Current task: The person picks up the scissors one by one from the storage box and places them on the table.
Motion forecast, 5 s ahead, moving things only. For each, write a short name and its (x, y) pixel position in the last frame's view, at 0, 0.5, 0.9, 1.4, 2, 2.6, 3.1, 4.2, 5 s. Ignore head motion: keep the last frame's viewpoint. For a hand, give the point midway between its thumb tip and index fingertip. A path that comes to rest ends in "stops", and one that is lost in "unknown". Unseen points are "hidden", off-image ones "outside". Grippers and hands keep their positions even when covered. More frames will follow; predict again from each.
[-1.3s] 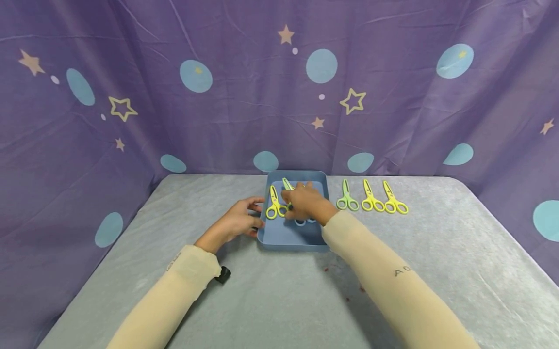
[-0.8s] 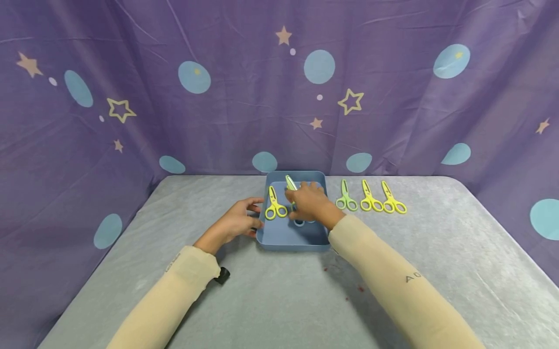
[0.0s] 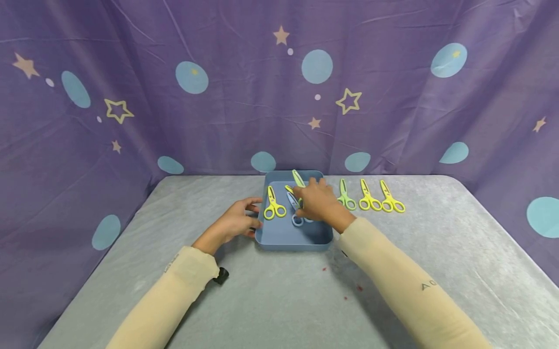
light green scissors: (301, 184) (313, 181) (333, 179) (351, 178) (380, 180) (405, 185) (409, 190) (409, 195) (410, 196)
right hand: (290, 205) (302, 202) (319, 199) (336, 197) (361, 197) (390, 199) (396, 203) stops

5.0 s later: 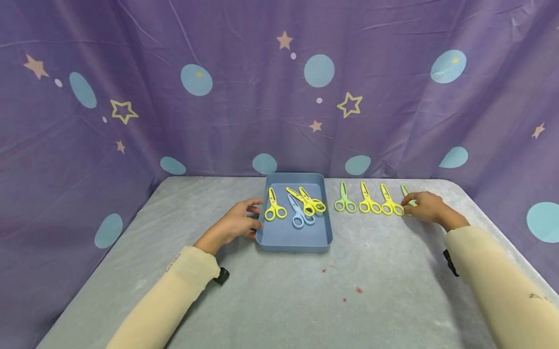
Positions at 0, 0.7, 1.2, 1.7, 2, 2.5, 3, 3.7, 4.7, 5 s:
right hand: (398, 207) (373, 198) (351, 194) (331, 195) (317, 198) (296, 202) (280, 209) (276, 214) (282, 213) (284, 211)

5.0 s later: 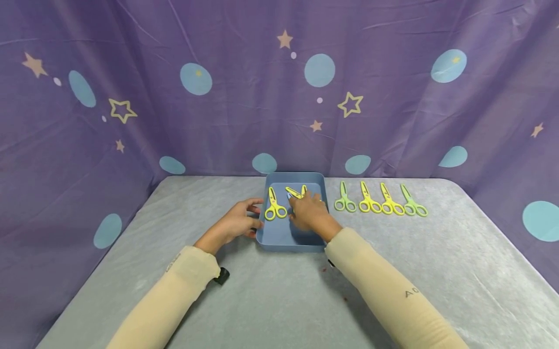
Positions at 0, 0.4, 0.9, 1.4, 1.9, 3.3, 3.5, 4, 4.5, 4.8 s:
yellow scissors: (304, 195) (304, 194) (303, 193) (301, 191) (302, 189) (344, 194) (350, 196) (352, 204) (353, 210) (350, 218)
right hand: (284, 210) (285, 209) (286, 212) (287, 213) (287, 210) (325, 213) (330, 215) (334, 224) (336, 233) (335, 240)

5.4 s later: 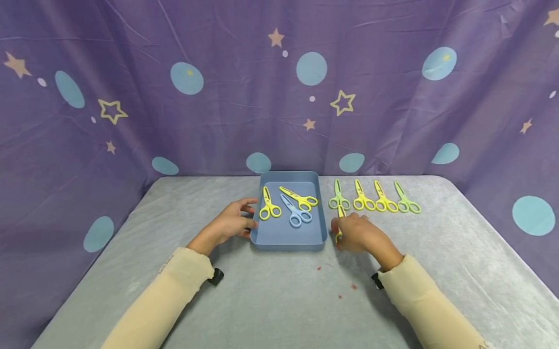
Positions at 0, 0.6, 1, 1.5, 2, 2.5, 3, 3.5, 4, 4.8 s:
yellow scissors: (341, 219) (339, 223) (341, 237) stops
right hand: (331, 243) (330, 244) (329, 238) (324, 224) (312, 211) (293, 210) (284, 218) (284, 222) stops

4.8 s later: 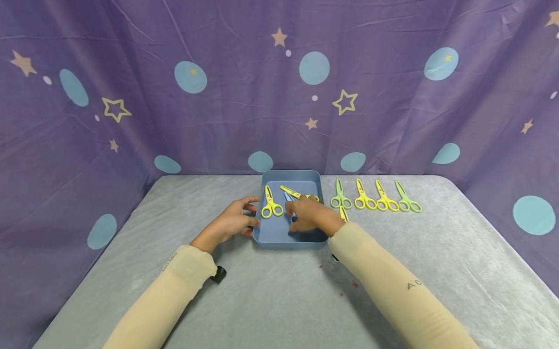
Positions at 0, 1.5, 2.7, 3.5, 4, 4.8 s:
light blue scissors: (292, 206) (295, 199) (314, 194) (347, 195) (365, 201) (370, 211)
right hand: (283, 223) (285, 220) (301, 217) (332, 220) (348, 222) (356, 233)

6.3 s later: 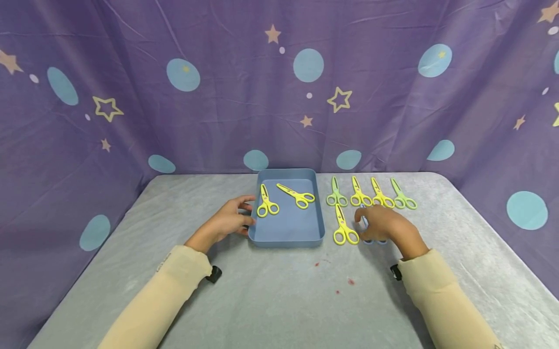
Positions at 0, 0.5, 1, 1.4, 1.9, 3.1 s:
right hand: (353, 231) (345, 217) (328, 201) (308, 193) (282, 193) (263, 205)

